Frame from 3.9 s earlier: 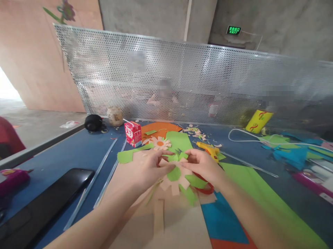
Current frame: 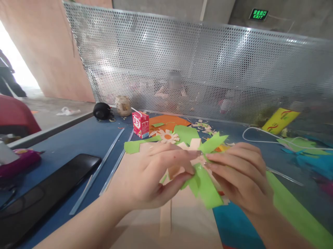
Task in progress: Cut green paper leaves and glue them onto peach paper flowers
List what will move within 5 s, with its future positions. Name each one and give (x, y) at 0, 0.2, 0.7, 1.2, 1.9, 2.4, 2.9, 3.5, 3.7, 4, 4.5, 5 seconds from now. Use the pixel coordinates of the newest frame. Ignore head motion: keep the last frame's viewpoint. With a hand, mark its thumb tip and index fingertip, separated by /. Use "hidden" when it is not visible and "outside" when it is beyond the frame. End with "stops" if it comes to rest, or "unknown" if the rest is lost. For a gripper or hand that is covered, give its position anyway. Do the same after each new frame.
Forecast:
peach paper flower with green center and leaves: (197, 169) (196, 169) (192, 163) (195, 166) (193, 170) (192, 172) (186, 162) (181, 167) (182, 163) (187, 157) (188, 159) (191, 157)
left hand: (184, 177)/(196, 164) (186, 175)/(198, 160) (183, 164)/(183, 128) (185, 169)/(189, 132) (186, 181)/(200, 156) (177, 181)/(202, 176) unknown
right hand: (212, 169)/(209, 167) (208, 168)/(208, 165) (209, 162)/(205, 161) (210, 166)/(208, 165) (207, 167)/(204, 166) (208, 172)/(203, 170) (204, 163)/(199, 162) (188, 157)/(187, 158) (190, 154)/(189, 155) (195, 149)/(193, 148) (194, 153)/(192, 148) (197, 149)/(195, 146)

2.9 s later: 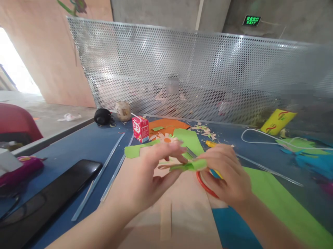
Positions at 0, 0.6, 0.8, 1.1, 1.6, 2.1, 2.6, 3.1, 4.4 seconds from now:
peach paper flower with green center and leaves: (185, 165) (183, 172) (185, 169) (190, 163) (191, 165) (194, 163) (198, 159) (198, 169) (194, 166)
irregular green paper scrap: (135, 151) (135, 151) (135, 151) (135, 151) (135, 151) (135, 151) (135, 151) (135, 151) (149, 144)
right hand: (202, 166)/(197, 165) (187, 161)/(186, 161) (189, 157)/(188, 158) (193, 153)/(192, 152) (193, 156)/(192, 151) (196, 152)/(194, 149) (202, 148)/(198, 148) (196, 153)/(193, 147) (196, 156)/(196, 151)

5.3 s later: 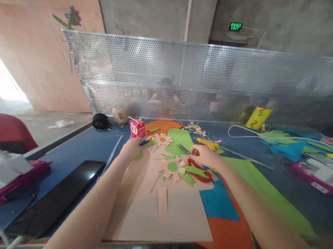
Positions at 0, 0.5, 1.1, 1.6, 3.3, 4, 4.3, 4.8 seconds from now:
red and yellow handled scissors: (195, 166) (193, 164) (194, 159) (191, 158) (189, 151) stops
irregular green paper scrap: (141, 151) (142, 152) (152, 144) (150, 149) (148, 137) (159, 140) (160, 142) (161, 145)
left hand: (142, 147)/(144, 141) (143, 145)/(146, 142) (153, 135)/(150, 136) (153, 140)/(154, 137) (149, 129)/(147, 124) (156, 134)/(152, 120) (159, 137)/(154, 120) (161, 139)/(157, 121)
right hand: (189, 154)/(191, 156) (194, 164)/(190, 159) (193, 160)/(191, 154) (190, 162)/(189, 153) (185, 157)/(191, 148) (183, 156)/(187, 152) stops

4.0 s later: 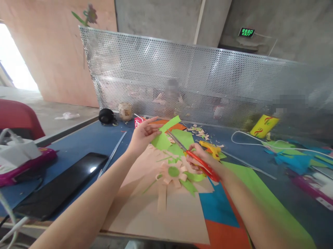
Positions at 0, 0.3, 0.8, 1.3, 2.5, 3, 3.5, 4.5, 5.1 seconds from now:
irregular green paper scrap: (163, 138) (165, 140) (165, 144) (166, 144) (166, 145) (166, 145) (167, 146) (163, 151) (149, 158)
left hand: (160, 133)/(157, 118) (163, 136)/(159, 118) (164, 138)/(162, 120) (165, 138)/(162, 121) (165, 138)/(163, 122) (165, 139)/(163, 124) (167, 139)/(165, 125) (165, 142)/(166, 128) (151, 152)/(157, 143)

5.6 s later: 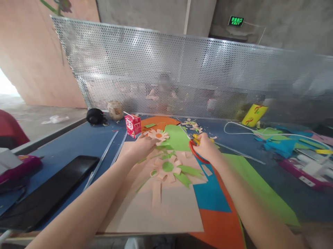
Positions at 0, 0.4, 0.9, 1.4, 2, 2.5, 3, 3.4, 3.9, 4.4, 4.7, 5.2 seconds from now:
red and yellow handled scissors: (193, 144) (190, 148) (186, 149) (184, 149) (194, 132) (184, 144) (186, 140) (184, 144) (183, 149) stops
rectangular green paper strip: (164, 147) (169, 147) (172, 149) (167, 146) (158, 134) (172, 142) (168, 139) (143, 120) (149, 124) stops
left hand: (155, 146)/(160, 142) (166, 150)/(166, 143) (167, 146)/(169, 146) (163, 141)/(162, 136) (160, 135)/(155, 133) (175, 147)/(170, 142) (173, 142)/(167, 145) (149, 125)/(147, 129) (155, 129)/(155, 131) (157, 131)/(155, 131) stops
right hand: (190, 144)/(197, 139) (187, 146)/(190, 145) (185, 151)/(187, 148) (188, 155)/(190, 150) (185, 138)/(190, 138) (178, 151)/(183, 144) (180, 146)/(187, 141) (180, 150)/(184, 151) (177, 154)/(182, 156) stops

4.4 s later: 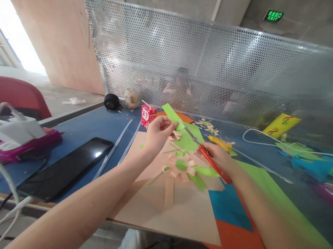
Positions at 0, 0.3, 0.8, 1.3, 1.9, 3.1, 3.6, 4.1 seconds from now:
rectangular green paper strip: (173, 117) (172, 117) (171, 118) (172, 118) (172, 119) (174, 119) (176, 121) (178, 122)
right hand: (195, 154)/(198, 156) (195, 154)/(198, 157) (194, 154)/(198, 157) (194, 154)/(198, 158) (194, 154)/(204, 159) stops

